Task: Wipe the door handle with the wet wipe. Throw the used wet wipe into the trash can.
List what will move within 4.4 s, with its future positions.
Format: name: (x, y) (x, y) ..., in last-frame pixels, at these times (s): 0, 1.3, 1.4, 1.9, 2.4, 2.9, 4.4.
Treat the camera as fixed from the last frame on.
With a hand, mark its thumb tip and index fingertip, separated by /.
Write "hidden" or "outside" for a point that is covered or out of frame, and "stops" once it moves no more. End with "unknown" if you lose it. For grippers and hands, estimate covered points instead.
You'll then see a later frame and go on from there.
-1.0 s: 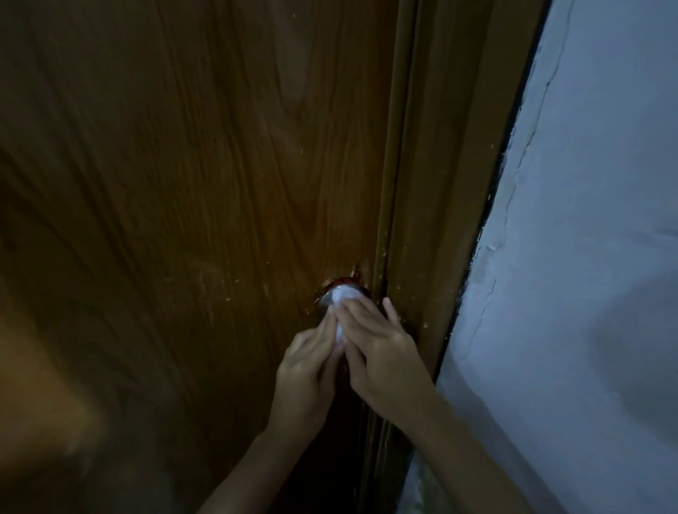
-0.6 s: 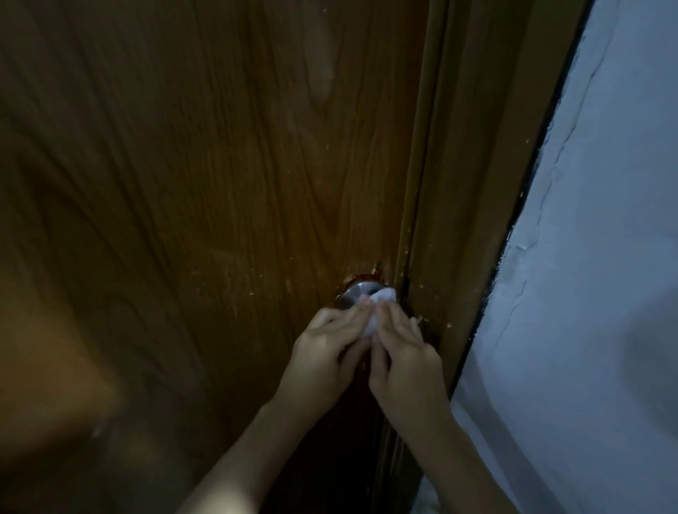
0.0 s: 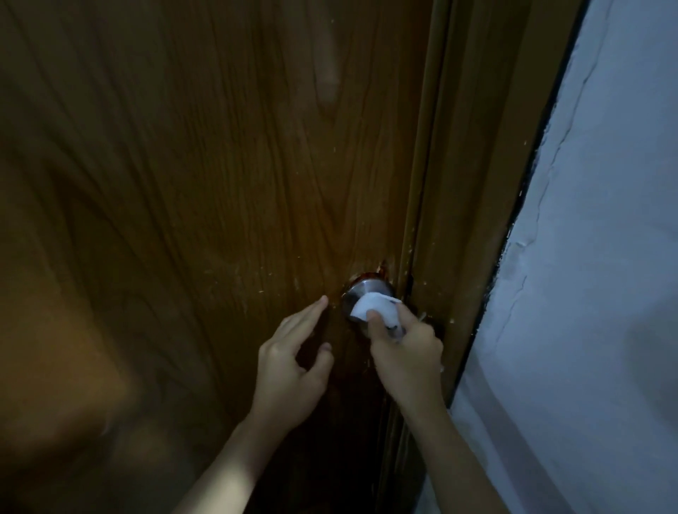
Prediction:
white wet wipe: (377, 311) (384, 342) (360, 368) (378, 337) (382, 326) (380, 346) hidden
left hand: (326, 344)/(324, 292) (365, 345)/(366, 328) (373, 353)/(379, 341) (351, 304)/(376, 311) (412, 367)/(407, 319) (383, 382)/(400, 338) unknown
right hand: (369, 309)/(379, 296) (379, 360)/(375, 329) (348, 385)/(358, 324) (414, 354)/(421, 316) (431, 371)/(420, 328) (426, 408)/(417, 357) unknown

